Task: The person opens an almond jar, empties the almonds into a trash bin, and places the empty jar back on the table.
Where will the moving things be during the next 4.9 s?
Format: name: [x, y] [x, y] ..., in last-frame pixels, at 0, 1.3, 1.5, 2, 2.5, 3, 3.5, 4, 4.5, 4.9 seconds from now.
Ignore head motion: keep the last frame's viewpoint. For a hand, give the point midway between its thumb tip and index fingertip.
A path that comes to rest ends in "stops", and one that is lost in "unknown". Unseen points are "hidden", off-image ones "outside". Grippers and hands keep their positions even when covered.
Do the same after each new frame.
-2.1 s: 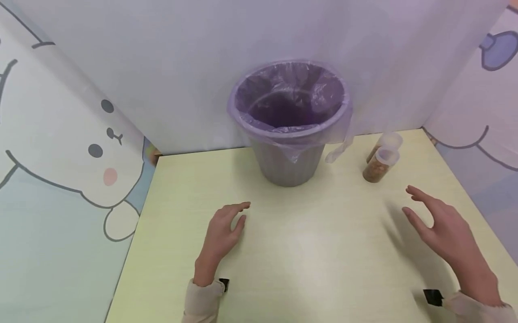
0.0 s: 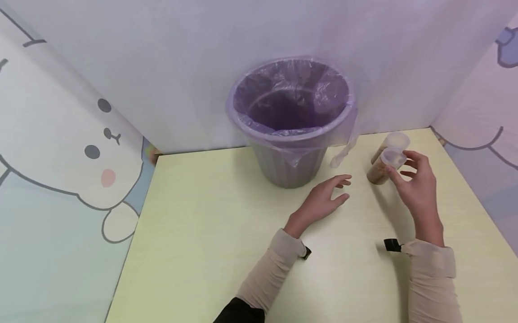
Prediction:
clear almond jar: [384, 168] [356, 181] [352, 185] [341, 195] [335, 195] [326, 199] [321, 203] [319, 205] [317, 207] [315, 211]
translucent round jar lid: [393, 157] [366, 169] [361, 173] [349, 183] [343, 187] [335, 190] [333, 198] [332, 201] [330, 204] [328, 208]
left hand: [354, 186] [340, 187] [338, 187] [337, 191] [337, 196] [332, 201] [327, 206] [324, 208] [321, 209] [320, 216]
right hand: [402, 159] [374, 169] [369, 174] [356, 184] [350, 189] [341, 192] [334, 198] [330, 203] [327, 205] [325, 209]

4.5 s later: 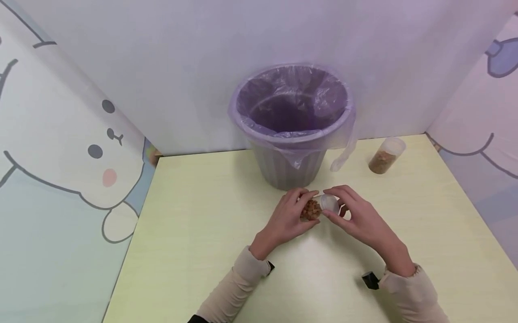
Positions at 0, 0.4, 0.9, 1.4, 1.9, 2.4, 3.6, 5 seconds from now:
clear almond jar: [316, 208] [314, 212] [311, 215] [310, 215] [309, 213] [311, 212] [304, 217] [300, 217]
translucent round jar lid: [329, 205] [327, 209] [326, 211] [325, 213] [322, 209] [325, 209] [316, 215] [313, 215]
left hand: [320, 210] [319, 217] [318, 222] [317, 222] [314, 217] [316, 218] [309, 223] [305, 222]
right hand: [326, 206] [324, 210] [323, 213] [321, 215] [323, 211] [324, 214] [318, 216] [314, 218]

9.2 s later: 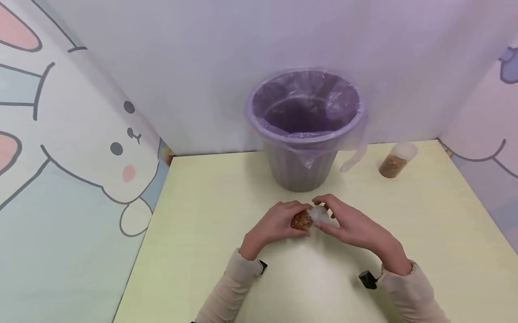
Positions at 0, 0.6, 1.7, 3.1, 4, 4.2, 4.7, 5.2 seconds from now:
translucent round jar lid: [320, 215] [322, 216] [322, 218] [321, 217] [322, 219] [325, 219] [328, 219] [334, 219]
right hand: [316, 216] [319, 220] [316, 221] [320, 221] [323, 223] stops

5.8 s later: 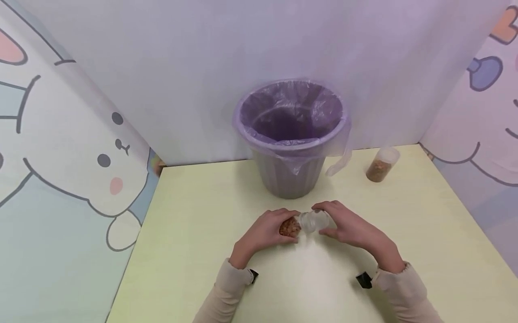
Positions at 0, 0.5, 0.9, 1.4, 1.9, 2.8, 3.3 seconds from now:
clear almond jar: [296, 225] [296, 224] [297, 225] [290, 220] [278, 210] [262, 169] [258, 117]
left hand: [300, 232] [300, 230] [301, 231] [295, 226] [282, 216] [267, 173] [262, 120]
right hand: [318, 223] [322, 219] [324, 219] [327, 223] [329, 219] [364, 148] [365, 95]

